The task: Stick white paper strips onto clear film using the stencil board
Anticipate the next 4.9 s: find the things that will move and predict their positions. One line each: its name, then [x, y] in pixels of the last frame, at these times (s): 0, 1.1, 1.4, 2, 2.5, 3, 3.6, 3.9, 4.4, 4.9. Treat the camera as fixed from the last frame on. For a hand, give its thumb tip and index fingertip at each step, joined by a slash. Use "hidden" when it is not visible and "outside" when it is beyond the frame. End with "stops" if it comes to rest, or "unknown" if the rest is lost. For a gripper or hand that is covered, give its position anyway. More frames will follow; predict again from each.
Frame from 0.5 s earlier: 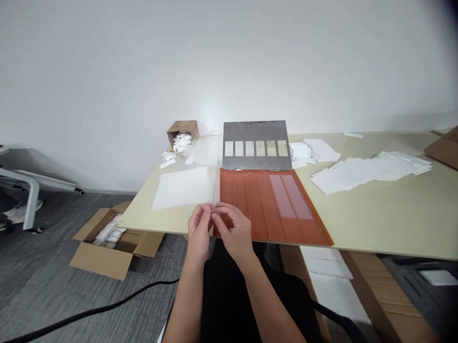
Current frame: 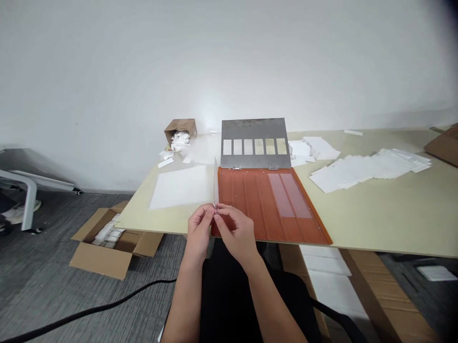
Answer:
clear film sheet: [215, 183] [220, 189] [220, 189] [235, 190] [235, 189] [235, 189] [236, 185] [235, 185] [234, 185] [230, 186]
translucent white strip: hidden [225, 197] [231, 196] [258, 194] [266, 194] [270, 197] [268, 196] stops
left hand: [215, 208]/[216, 215] [226, 216]/[221, 199] [230, 215]/[217, 193] [253, 210]/[236, 193] unknown
right hand: [217, 217]/[214, 214] [233, 203]/[230, 208] [242, 206]/[239, 209] [268, 216]/[267, 220] [278, 219]/[276, 223] [284, 221]/[283, 216] [272, 214]/[272, 211] [271, 212]/[272, 207] [268, 212]/[269, 207] [238, 214]/[239, 211]

